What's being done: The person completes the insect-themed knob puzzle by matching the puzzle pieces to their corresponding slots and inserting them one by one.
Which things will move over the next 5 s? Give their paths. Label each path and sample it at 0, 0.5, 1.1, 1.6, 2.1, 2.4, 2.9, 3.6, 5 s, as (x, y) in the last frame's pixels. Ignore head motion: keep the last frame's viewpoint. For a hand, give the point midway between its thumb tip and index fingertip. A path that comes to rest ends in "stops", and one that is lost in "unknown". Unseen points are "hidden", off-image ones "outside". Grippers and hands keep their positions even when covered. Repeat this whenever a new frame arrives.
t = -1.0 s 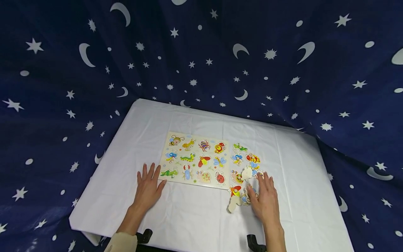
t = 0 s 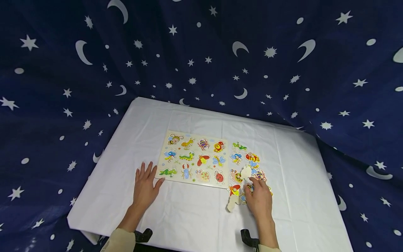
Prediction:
striped bee puzzle piece with blue wings: (247, 187) (249, 189) (249, 189) (235, 180) (221, 175) (209, 166) (191, 160) (175, 143) (171, 139)
right hand: (254, 185) (256, 192) (256, 194) (241, 182) (226, 176) (214, 167) (197, 161) (179, 146) (175, 142)

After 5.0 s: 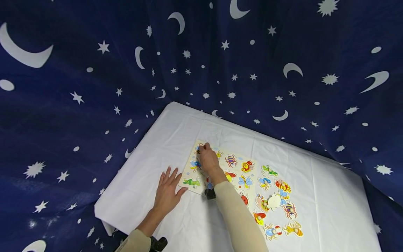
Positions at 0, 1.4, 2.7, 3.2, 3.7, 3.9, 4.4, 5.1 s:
green grasshopper puzzle piece: (269, 171) (269, 171) (269, 171) (268, 170) (266, 168) (265, 168) (268, 168) (258, 169)
right hand: (204, 152) (212, 155) (250, 159) (267, 165) (272, 169) (274, 171) (277, 171) (269, 170)

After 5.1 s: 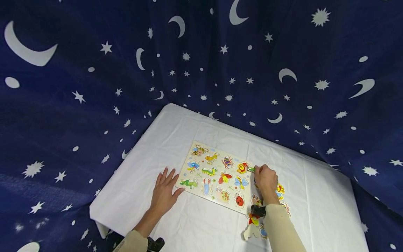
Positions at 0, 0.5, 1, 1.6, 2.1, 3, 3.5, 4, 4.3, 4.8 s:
green grasshopper puzzle piece: (254, 170) (244, 167) (234, 164) (224, 163) (211, 169) (195, 176) (188, 181) stops
right hand: (264, 171) (255, 168) (245, 166) (235, 166) (222, 171) (204, 178) (194, 182) (191, 183) stops

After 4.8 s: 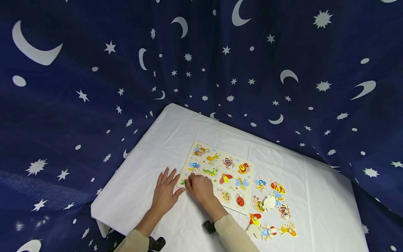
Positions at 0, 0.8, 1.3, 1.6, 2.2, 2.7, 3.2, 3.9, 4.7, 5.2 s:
blue dragonfly puzzle piece: (260, 184) (260, 184) (260, 184) (260, 184) (260, 184) (260, 184) (260, 183) (251, 175) (233, 169) (221, 166)
right hand: (192, 183) (203, 182) (216, 182) (228, 180) (243, 182) (261, 182) (269, 186) (259, 180) (240, 172) (228, 169)

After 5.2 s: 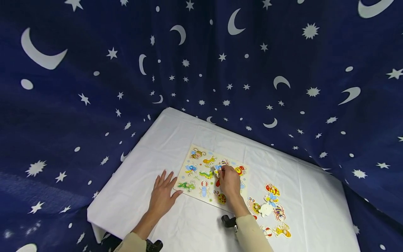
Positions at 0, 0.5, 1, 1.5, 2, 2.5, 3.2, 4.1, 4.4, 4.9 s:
blue dragonfly puzzle piece: (218, 168) (207, 166) (197, 166) (190, 168) stops
right hand: (225, 171) (213, 169) (203, 169) (196, 171) (195, 171) (194, 171) (202, 171) (221, 173) (232, 174) (256, 179)

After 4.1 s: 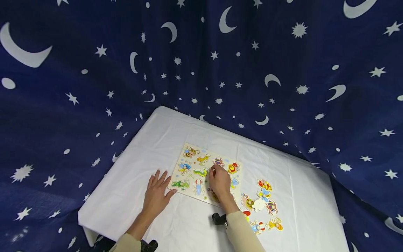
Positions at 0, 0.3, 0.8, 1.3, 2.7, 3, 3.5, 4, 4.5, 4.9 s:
red and yellow bug puzzle piece: (265, 185) (265, 185) (265, 185) hidden (258, 175) (251, 173) (238, 170) (233, 167) stops
right hand: (215, 171) (226, 171) (249, 175) (268, 181) (268, 179) (259, 177) (247, 173) (241, 170) stops

